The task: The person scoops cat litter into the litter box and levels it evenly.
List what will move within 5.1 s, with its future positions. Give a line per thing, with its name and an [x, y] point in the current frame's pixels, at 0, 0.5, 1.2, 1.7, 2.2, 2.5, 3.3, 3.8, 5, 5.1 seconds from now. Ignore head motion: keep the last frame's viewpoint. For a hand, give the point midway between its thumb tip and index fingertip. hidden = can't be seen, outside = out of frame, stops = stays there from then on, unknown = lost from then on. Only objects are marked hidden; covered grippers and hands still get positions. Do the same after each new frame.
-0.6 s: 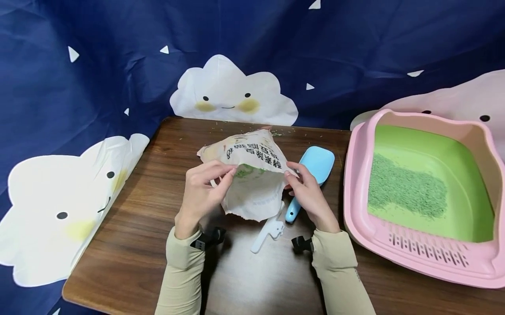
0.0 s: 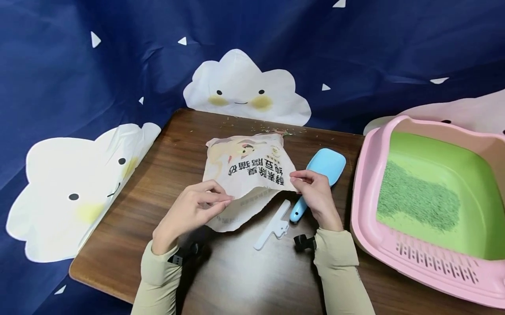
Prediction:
printed cat litter bag: [249, 175] [248, 176] [246, 172] [246, 168] [246, 162] [247, 162] [248, 164] stops
white sealing clip: [273, 225] [273, 225] [273, 225] [273, 225] [273, 225] [273, 225] [271, 226] [271, 225] [253, 234] [249, 231]
left hand: [237, 203] [208, 179] [203, 181] [202, 184] [202, 182] [205, 182] [208, 182] [208, 181] [213, 186] [213, 186]
right hand: [297, 177] [296, 177] [304, 174] [304, 172] [303, 173] [305, 173] [282, 221] [284, 232] [263, 228] [261, 228]

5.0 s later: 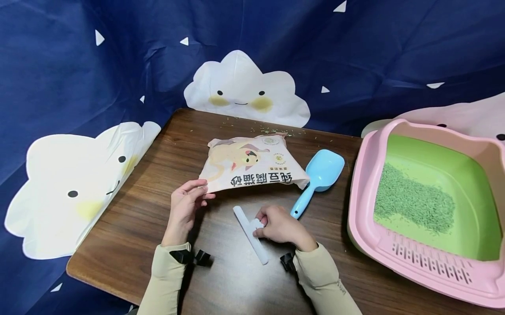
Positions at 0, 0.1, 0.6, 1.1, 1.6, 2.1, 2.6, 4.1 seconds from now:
white sealing clip: [252, 234] [248, 231] [239, 221] [230, 222] [228, 221] [237, 200] [246, 190] hidden
right hand: [262, 229] [260, 228] [252, 221] [245, 223] [243, 223] [252, 205] [264, 193] unknown

